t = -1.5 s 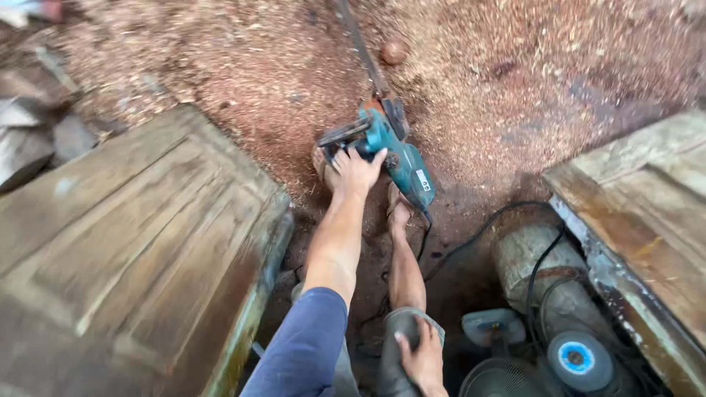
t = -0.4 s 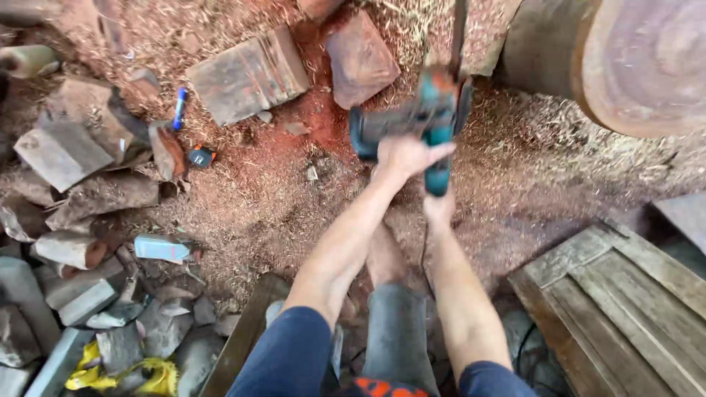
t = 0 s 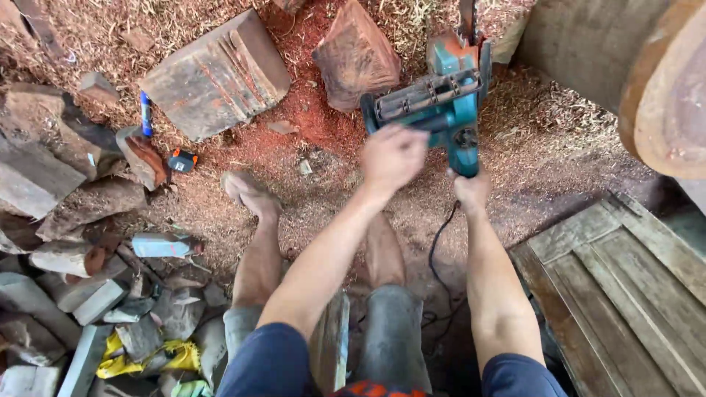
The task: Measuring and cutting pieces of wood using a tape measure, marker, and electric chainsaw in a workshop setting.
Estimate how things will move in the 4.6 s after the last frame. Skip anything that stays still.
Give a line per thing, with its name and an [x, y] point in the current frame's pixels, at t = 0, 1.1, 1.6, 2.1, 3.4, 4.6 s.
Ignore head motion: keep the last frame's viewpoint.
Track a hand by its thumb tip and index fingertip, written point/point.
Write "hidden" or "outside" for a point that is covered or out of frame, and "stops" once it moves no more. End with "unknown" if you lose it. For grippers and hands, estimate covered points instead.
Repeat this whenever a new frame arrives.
teal electric chainsaw: [455, 97] [406, 101] [411, 106] stops
reddish-brown wood block: [355, 57] [235, 119] [267, 271] outside outside outside
white electric fan: [515, 346] [515, 346] [515, 346] [515, 346] [515, 346] [514, 374]
left hand: [416, 127]/[407, 132] [198, 154]/[185, 149] [200, 269]/[191, 264] outside outside outside
right hand: [449, 167]/[465, 155] [393, 180]/[415, 169] [321, 325]/[352, 255] outside outside outside

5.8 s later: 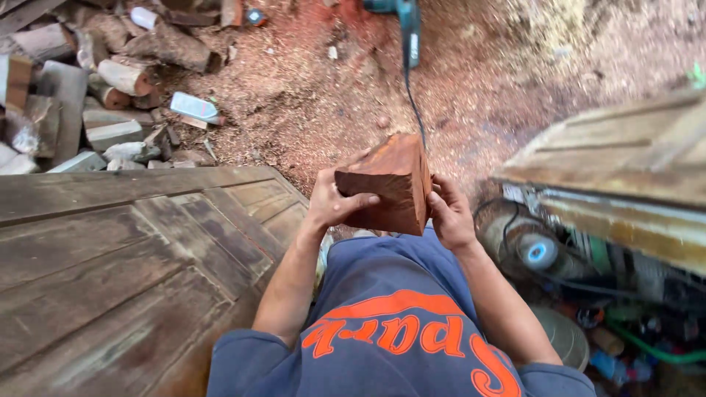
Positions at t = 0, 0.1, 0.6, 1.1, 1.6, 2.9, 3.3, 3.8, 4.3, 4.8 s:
teal electric chainsaw: [404, 11] [404, 11] [404, 11] [404, 11] [404, 11] outside outside stops
reddish-brown wood block: [385, 185] [367, 158] [302, 2] outside outside outside stops
left hand: [376, 200]/[367, 157] [358, 162]/[352, 140] outside outside outside outside outside outside outside outside
right hand: [432, 195]/[427, 177] [416, 165]/[406, 150] [348, 18]/[340, 23] outside outside [338, 63]/[352, 66] [349, 66]/[360, 73] [346, 77]/[350, 86] [348, 61]/[349, 68] [331, 49]/[333, 57]

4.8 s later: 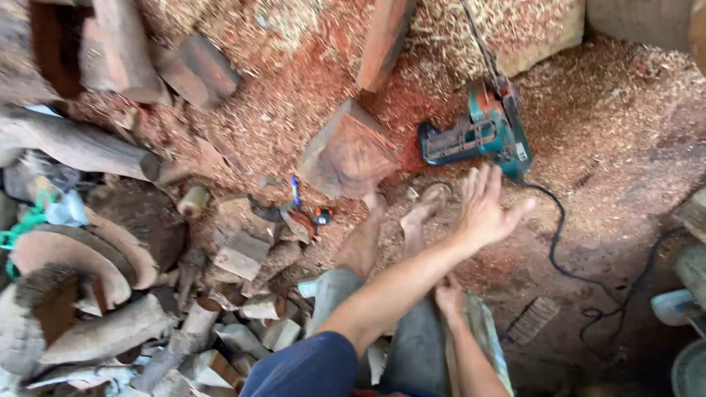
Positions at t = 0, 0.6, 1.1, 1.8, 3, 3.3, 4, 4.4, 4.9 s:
teal electric chainsaw: [493, 130] [493, 130] [494, 144] [454, 276] [422, 203] stops
left hand: [532, 203]/[494, 165] [520, 158]/[474, 142] [506, 153]/[481, 161] [470, 291]/[438, 287] [430, 210]/[409, 209] [430, 209]/[407, 208] [429, 207]/[407, 209] stops
right hand: [438, 276]/[439, 271] [448, 302]/[449, 298] [495, 285]/[518, 277] [474, 319]/[489, 297] [455, 249]/[464, 231] [461, 248]/[464, 229] [463, 250]/[464, 234] [461, 249]/[461, 231] [460, 249]/[461, 230]

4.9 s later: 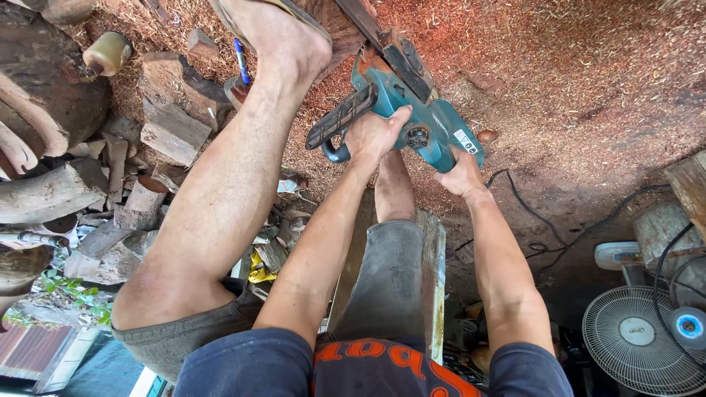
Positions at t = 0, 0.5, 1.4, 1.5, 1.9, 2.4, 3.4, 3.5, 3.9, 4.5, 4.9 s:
teal electric chainsaw: [405, 107] [405, 107] [415, 120] [415, 122] [404, 117] [413, 149] [413, 278] [412, 277] [407, 276] [399, 264] [401, 267]
left hand: [409, 109]/[386, 117] [410, 111]/[390, 118] [428, 134]/[410, 129] [426, 137]/[405, 135] [408, 120]/[384, 128] [416, 155]/[384, 170] [406, 261]/[382, 261] [404, 259]/[383, 257] [399, 255]/[380, 255] [388, 241]/[368, 240] [391, 247]/[368, 249]
right hand: [436, 173]/[444, 150] [436, 175]/[442, 150] [436, 183]/[443, 164] [437, 191]/[444, 172] [432, 186]/[439, 169] [442, 237]/[463, 205] [434, 379]/[454, 355] [432, 377]/[453, 353] [424, 376]/[445, 355] [412, 363]/[434, 339] [413, 366]/[433, 343]

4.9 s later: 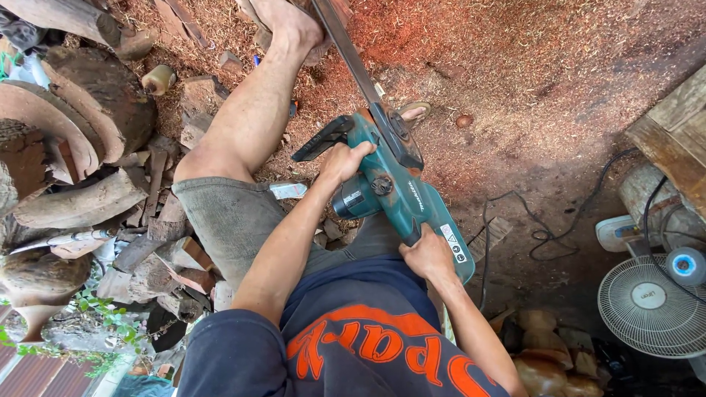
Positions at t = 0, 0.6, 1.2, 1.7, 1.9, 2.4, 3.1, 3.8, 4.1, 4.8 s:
teal electric chainsaw: [384, 168] [388, 175] [394, 181] [380, 161] [380, 160] [384, 164] [389, 175] [397, 180] stops
left hand: [373, 147]/[359, 164] [377, 155]/[361, 169] [386, 164]/[365, 178] [369, 138]/[352, 154] [370, 136]/[356, 153] [373, 140]/[359, 159] [382, 151]/[362, 169] [391, 156]/[369, 176] stops
right hand: [402, 247]/[418, 233] [403, 253]/[420, 239] [407, 260]/[425, 248] [402, 240]/[419, 226] [403, 239]/[420, 227] [405, 243]/[423, 231] [410, 252]/[424, 241] [420, 257]/[435, 245] stops

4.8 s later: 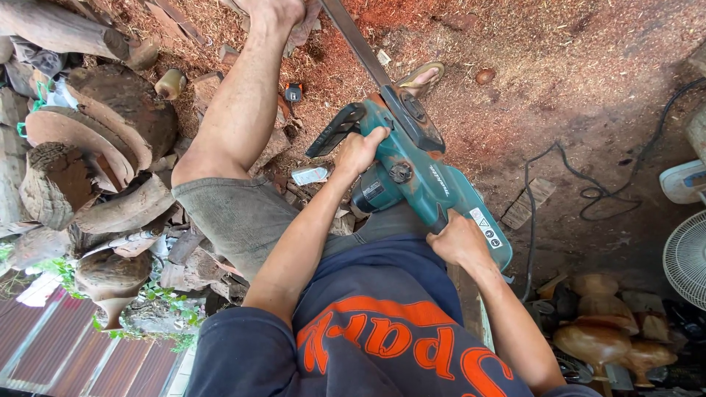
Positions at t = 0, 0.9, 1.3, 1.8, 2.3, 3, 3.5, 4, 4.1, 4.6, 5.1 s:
teal electric chainsaw: [402, 154] [403, 156] [404, 158] [403, 157] [408, 160] [449, 10] outside stops
reddish-brown wood block: [308, 20] [308, 20] [308, 20] [308, 20] [308, 20] [308, 20] [308, 20] outside outside outside [210, 58]
left hand: [387, 129]/[372, 154] [390, 130]/[376, 154] [392, 133]/[373, 154] [390, 131]/[377, 155] [398, 137]/[381, 160] [460, 20]/[440, 11] [416, 24]/[407, 8] outside outside [206, 23]/[221, 5] [242, 91]/[236, 61]
right hand: [429, 238]/[446, 223] [430, 237]/[448, 222] [431, 238]/[447, 223] [430, 237]/[445, 222] [434, 240]/[449, 226] [410, 199]/[427, 186] [420, 186]/[433, 171] [350, 76]/[365, 57] [332, 47]/[352, 28] [286, 49]/[293, 1] [291, 79]/[274, 49]

